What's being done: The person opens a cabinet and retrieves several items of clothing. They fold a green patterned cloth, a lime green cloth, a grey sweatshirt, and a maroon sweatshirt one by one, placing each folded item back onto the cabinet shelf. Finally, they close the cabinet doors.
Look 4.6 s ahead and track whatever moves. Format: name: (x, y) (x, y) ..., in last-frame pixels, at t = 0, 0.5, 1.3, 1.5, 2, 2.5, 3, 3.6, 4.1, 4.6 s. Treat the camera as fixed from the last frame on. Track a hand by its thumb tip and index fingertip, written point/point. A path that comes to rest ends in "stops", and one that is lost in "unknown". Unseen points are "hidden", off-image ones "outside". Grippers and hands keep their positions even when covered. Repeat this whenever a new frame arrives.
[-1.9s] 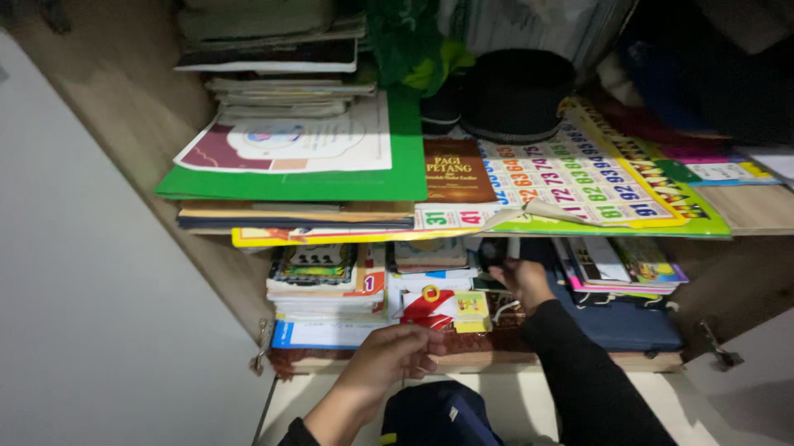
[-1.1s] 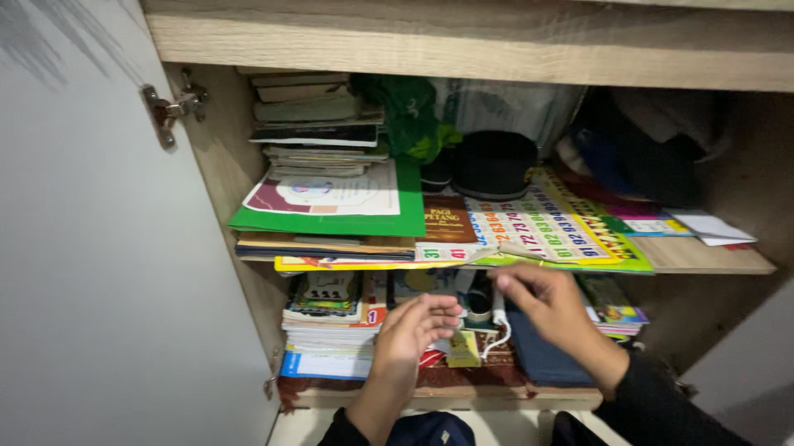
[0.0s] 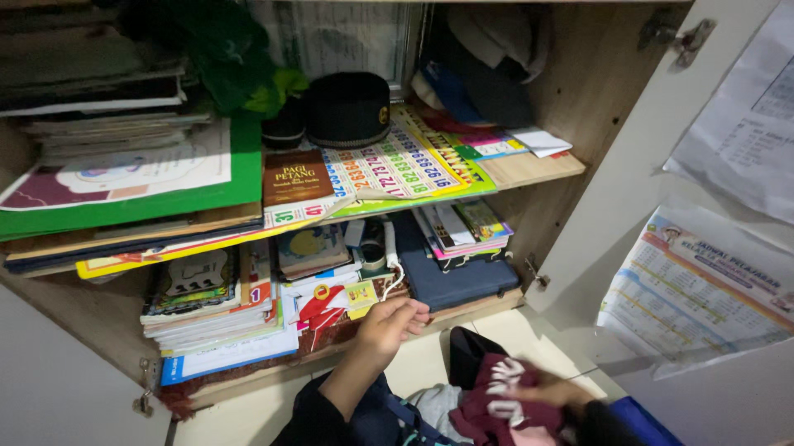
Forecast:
plain black soft cap: (469, 353) (469, 353) (469, 353) (469, 353) (469, 353) (469, 353) (469, 353) (469, 353) (469, 353) (487, 353)
maroon sweatshirt: (506, 403) (448, 401) hidden hidden hidden hidden hidden hidden (491, 401) (491, 401)
left hand: (411, 306)/(425, 312) (424, 306)/(437, 311) (413, 183)/(402, 161) (419, 181)/(398, 159) (420, 188)/(396, 162) (419, 190)/(396, 163) (418, 190)/(395, 163) (417, 185)/(394, 170) (415, 199)/(408, 180) (440, 321)/(436, 325)
right hand: (504, 393)/(498, 363) (446, 415)/(446, 382) (515, 118)/(509, 124) (523, 102)/(507, 113) (529, 61)/(518, 56) (505, 103)/(525, 121) (476, 101)/(482, 45) (375, 120)/(375, 93) (495, 328)/(494, 326) (533, 362)/(540, 357)

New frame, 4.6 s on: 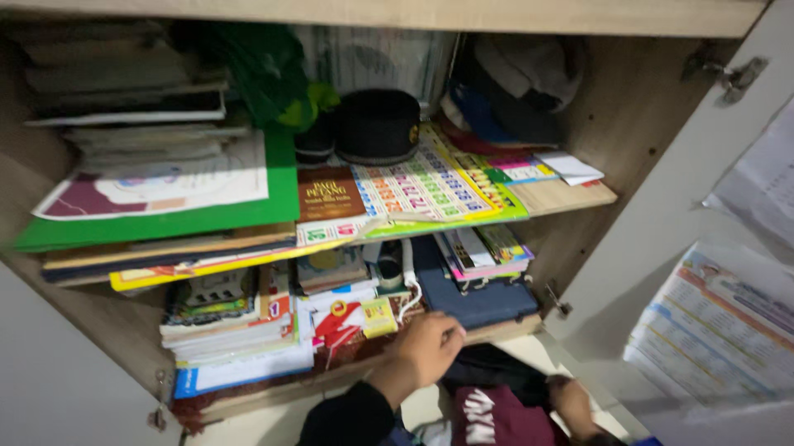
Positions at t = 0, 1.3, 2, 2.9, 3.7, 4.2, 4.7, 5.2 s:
plain black soft cap: (499, 370) (440, 83) (389, 74) (377, 74) (390, 81) stops
maroon sweatshirt: (499, 419) (499, 419) (499, 419) (499, 419) (499, 419) (499, 419) (499, 419) (505, 440)
left hand: (461, 336)/(456, 339) (425, 248)/(440, 231) (412, 258)/(430, 248) (410, 259)/(430, 252) (534, 297)/(552, 291) (513, 308)/(528, 310) (452, 323)/(463, 316) (368, 322)/(381, 323)
right hand: (544, 382)/(551, 377) (480, 104)/(484, 96) (419, 79)/(430, 72) (428, 88)/(426, 44) (598, 279)/(591, 277) outside/(606, 431) (568, 429)/(573, 404) (507, 397)/(524, 391)

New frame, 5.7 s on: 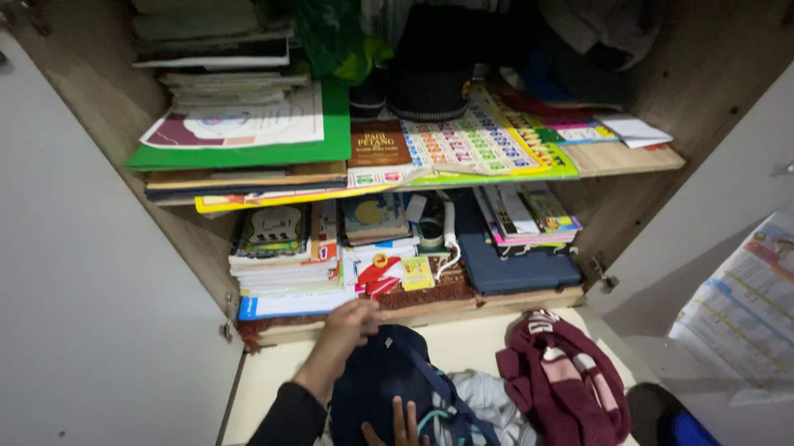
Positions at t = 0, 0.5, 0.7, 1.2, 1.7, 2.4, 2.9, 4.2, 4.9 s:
navy backpack with yellow stripe: (391, 384) (487, 371) (524, 350) (587, 184) (642, 57) (583, 92) (579, 97) (589, 77) (583, 76)
left hand: (370, 306)/(378, 307) (463, 387)/(444, 297) (473, 299)/(468, 272) (568, 57)/(573, 68) (611, 77)/(533, 39) (500, 89)/(482, 80) (478, 129)/(470, 124) (552, 124)/(542, 93) (573, 156)/(545, 119)
right hand: (368, 432)/(364, 412) (478, 322)/(456, 300) (508, 309)/(499, 266) (645, 211)/(636, 186) (655, 92)/(631, 77) (664, 130)/(665, 148) (659, 139)/(644, 141) (626, 91)/(664, 62) (654, 58)/(693, 39)

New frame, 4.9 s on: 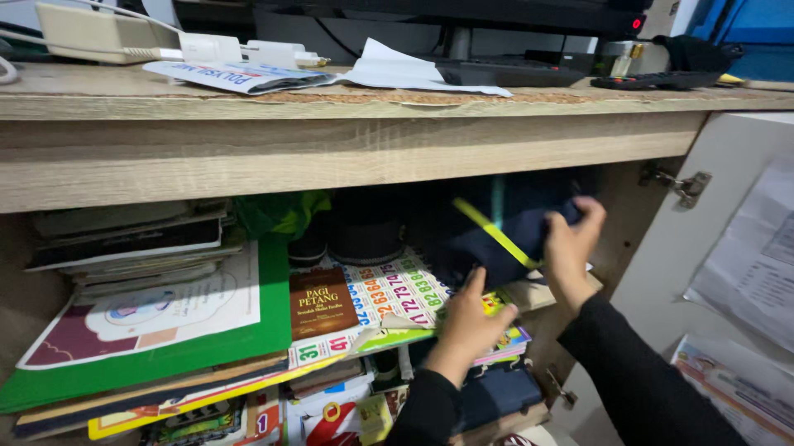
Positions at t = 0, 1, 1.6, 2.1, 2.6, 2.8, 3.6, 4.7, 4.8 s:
navy backpack with yellow stripe: (502, 229) (467, 231) (464, 217) stops
green folder with certificate: (155, 325) (155, 325) (155, 325) (155, 325) (155, 325) (155, 325) (155, 325) (157, 270) (159, 264)
left hand: (508, 306)/(477, 267) (449, 270)/(452, 270) (321, 252)/(330, 251) (65, 315)/(99, 306) (25, 405)/(60, 399) (183, 395)/(195, 395) (201, 367)/(164, 333) (94, 374)/(119, 356) (91, 374)/(118, 355)
right hand: (555, 215)/(580, 201) (468, 204)/(496, 164) (384, 292)/(388, 263) (331, 338)/(328, 302) (336, 321)/(355, 297) (332, 326)/(347, 288) (342, 319)/(351, 279) (220, 261)/(231, 248) (216, 249)/(231, 235)

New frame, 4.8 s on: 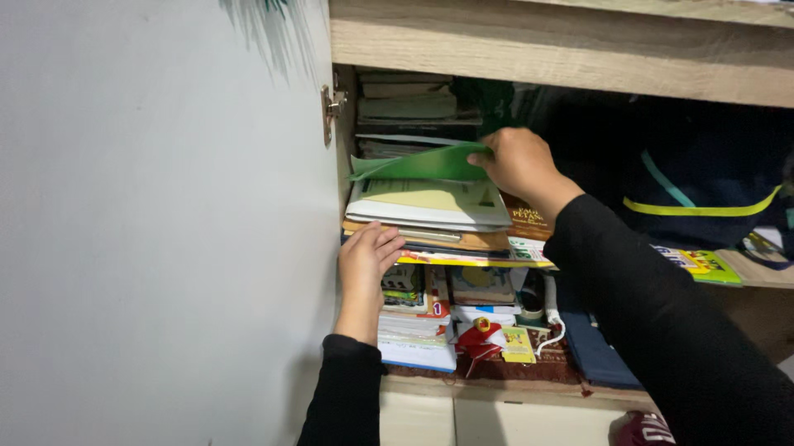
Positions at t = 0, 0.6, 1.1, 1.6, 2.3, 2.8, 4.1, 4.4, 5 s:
green folder with certificate: (424, 164) (429, 196) (436, 205) stops
green patterned cloth bag: (490, 105) (490, 105) (490, 105) (487, 101) (516, 115) (526, 108) (775, 367) (704, 397) (676, 330)
lime green cloth: (518, 146) (518, 146) (518, 146) (508, 147) (496, 147) (512, 119) (564, 422) outside outside
left hand: (374, 228)/(383, 223) (417, 222)/(406, 207) (426, 238)/(430, 214) (429, 236)/(429, 213) (427, 237)/(428, 212) (425, 239)/(424, 214) (574, 423)/(536, 343) (633, 357)/(647, 355) (528, 254)/(516, 219)
right hand: (472, 160)/(481, 153) (461, 237)/(444, 203) (485, 171)/(485, 165) (484, 144)/(498, 87) (512, 148)/(526, 125) (517, 128)/(541, 109) outside/(769, 326) (734, 361)/(688, 335) outside

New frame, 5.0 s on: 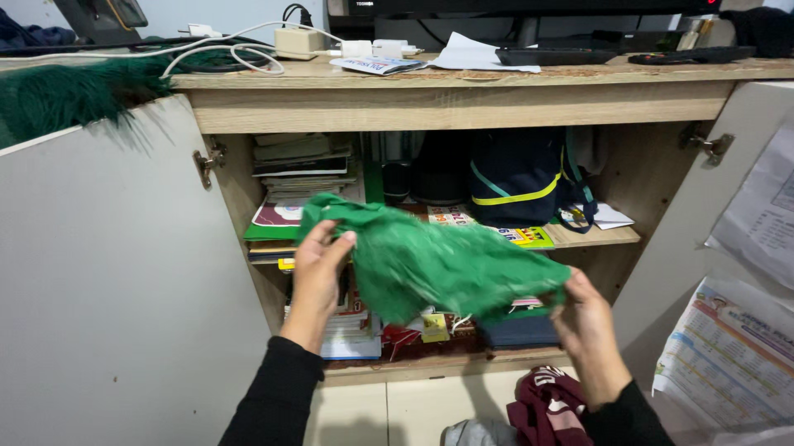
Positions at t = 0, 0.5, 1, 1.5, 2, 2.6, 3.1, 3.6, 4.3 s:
green patterned cloth bag: (440, 266) (428, 307) (381, 304) (380, 330) (427, 336) (469, 363) (442, 350) (448, 331) (490, 310)
left hand: (351, 236)/(348, 214) (333, 235)/(332, 209) (356, 243)/(338, 194) (395, 272)/(401, 223) (361, 279)/(382, 237) (464, 301)/(442, 276) (385, 286)/(374, 298) (413, 267)/(426, 274) (398, 325)/(406, 313)
right hand: (569, 275)/(558, 270) (589, 267)/(576, 267) (439, 409)/(441, 398) (423, 303)/(421, 290) (503, 265)/(499, 259) (457, 298)/(458, 290) (505, 300)/(504, 298) (486, 285)/(475, 261) (567, 234)/(558, 234)

